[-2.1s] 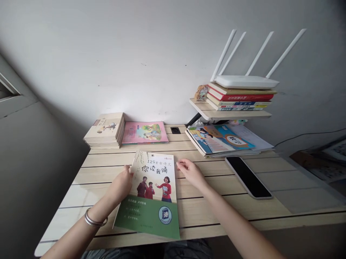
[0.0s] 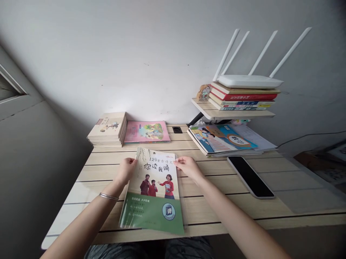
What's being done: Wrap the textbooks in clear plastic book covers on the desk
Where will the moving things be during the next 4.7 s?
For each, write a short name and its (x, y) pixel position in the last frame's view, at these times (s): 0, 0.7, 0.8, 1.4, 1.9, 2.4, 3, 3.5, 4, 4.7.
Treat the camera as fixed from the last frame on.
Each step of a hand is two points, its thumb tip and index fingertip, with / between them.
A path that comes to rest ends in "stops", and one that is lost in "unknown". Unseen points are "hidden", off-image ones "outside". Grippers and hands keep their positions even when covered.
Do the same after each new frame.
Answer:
green and cream textbook: (154, 188) (155, 185) (155, 185) (155, 185) (155, 186) (155, 180) (155, 183) (155, 182) (155, 180) (155, 160)
clear plastic book cover: (153, 188) (155, 185) (155, 185) (155, 185) (155, 186) (155, 180) (155, 183) (155, 182) (155, 180) (156, 160)
left hand: (138, 160)/(138, 164) (138, 160)/(138, 162) (138, 160)/(138, 161) (140, 157)/(137, 158) (141, 156)/(140, 158) (141, 156)/(139, 158) (137, 161)/(134, 155) (133, 163)/(131, 156) (138, 153)/(136, 153) (136, 152)/(133, 148)
right hand: (174, 162)/(175, 163) (174, 166)/(178, 167) (174, 166)/(178, 167) (174, 164)/(175, 163) (173, 159)/(175, 166) (169, 154)/(171, 160) (171, 164)/(176, 166) (173, 161)/(176, 164) (174, 160)/(177, 163) (170, 153)/(173, 153)

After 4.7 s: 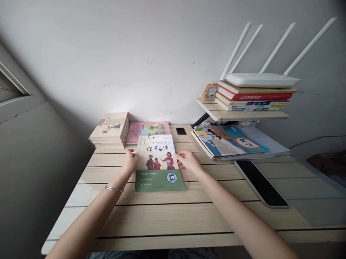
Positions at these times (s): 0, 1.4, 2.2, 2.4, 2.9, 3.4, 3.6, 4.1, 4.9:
green and cream textbook: (158, 162) (158, 163) (158, 162) (158, 160) (158, 161) (159, 167) (162, 164) (167, 163) (165, 178)
clear plastic book cover: (158, 162) (159, 163) (159, 162) (159, 160) (159, 161) (160, 167) (163, 164) (167, 164) (165, 178)
left hand: (138, 154)/(135, 149) (145, 153)/(143, 153) (144, 152)/(142, 154) (144, 152)/(142, 153) (143, 151)/(141, 152) (146, 154)/(145, 155) (146, 154)/(146, 152) (130, 146)/(130, 148) (165, 218)/(169, 194)
right hand: (173, 155)/(176, 155) (173, 152)/(175, 156) (171, 151)/(172, 153) (171, 149)/(175, 150) (169, 152)/(171, 152) (174, 157)/(175, 157) (177, 155)/(177, 154) (174, 168)/(169, 168) (190, 200)/(182, 195)

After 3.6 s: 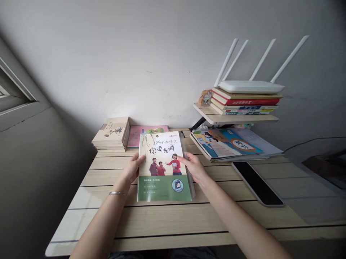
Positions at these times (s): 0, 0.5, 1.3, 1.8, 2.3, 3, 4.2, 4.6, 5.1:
green and cream textbook: (163, 165) (167, 164) (165, 180) stops
clear plastic book cover: (164, 166) (167, 165) (165, 180) (165, 179) (164, 175) stops
left hand: (147, 156)/(147, 155) (131, 149)/(131, 151) (166, 218)/(170, 195) (150, 195)/(154, 194) (140, 164)/(140, 163) (139, 163)/(137, 161) (137, 166)/(135, 158) (153, 194)/(156, 186) (148, 208)/(154, 200)
right hand: (177, 156)/(177, 156) (174, 169)/(169, 168) (190, 201)/(182, 196) (196, 183)/(192, 183) (198, 184)/(193, 179) (195, 191)/(188, 188) (192, 180)/(191, 184) (193, 186)/(194, 190) (195, 191)/(196, 193)

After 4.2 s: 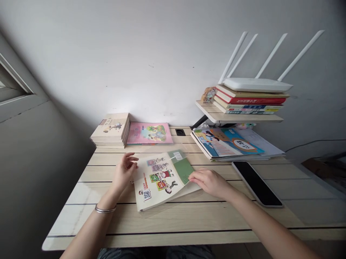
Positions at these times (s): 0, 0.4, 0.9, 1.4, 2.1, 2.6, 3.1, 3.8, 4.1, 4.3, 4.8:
left hand: (136, 163)/(134, 155) (152, 192)/(154, 183) (146, 205)/(153, 198) (146, 205)/(152, 198) (147, 188)/(146, 197) (148, 190)/(145, 197) (148, 196)/(146, 200) (148, 198)/(145, 202) (147, 196)/(151, 197) (150, 199)/(153, 200) (148, 192)/(150, 195)
right hand: (191, 178)/(190, 183) (192, 184)/(192, 188) (194, 189)/(195, 192) (195, 182)/(193, 185) (191, 185)/(188, 184) (161, 190)/(161, 193) (162, 194)/(164, 195) (158, 196)/(160, 201) (161, 195)/(163, 199) (161, 192)/(162, 196) (163, 195)/(164, 191)

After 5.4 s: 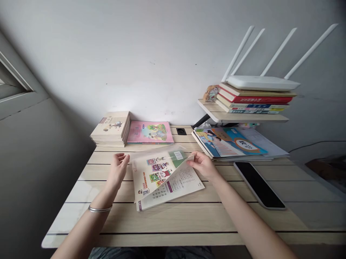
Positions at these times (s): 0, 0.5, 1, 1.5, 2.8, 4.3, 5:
clear plastic book cover: (162, 170) (163, 171) (163, 172) (163, 172) (162, 167) (163, 154) (164, 153)
left hand: (130, 154)/(125, 155) (139, 160)/(130, 145) (138, 167)/(135, 161) (136, 166)/(134, 161) (142, 175)/(132, 167) (141, 157)/(132, 152) (139, 156)/(133, 153)
right hand: (186, 161)/(190, 159) (190, 162)/(192, 163) (185, 162)/(191, 157) (183, 159)/(189, 149) (183, 160)/(187, 160) (183, 156)/(186, 157) (183, 157)/(186, 157)

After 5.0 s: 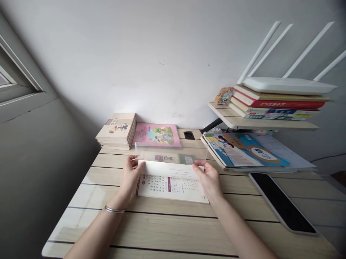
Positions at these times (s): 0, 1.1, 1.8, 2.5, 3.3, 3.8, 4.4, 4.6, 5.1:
left hand: (145, 161)/(138, 157) (143, 159)/(140, 158) (142, 158)/(140, 159) (141, 159)/(140, 159) (144, 159)/(141, 159) (145, 163)/(141, 158) (149, 168)/(143, 157) (147, 161)/(143, 159) (148, 164)/(143, 161)

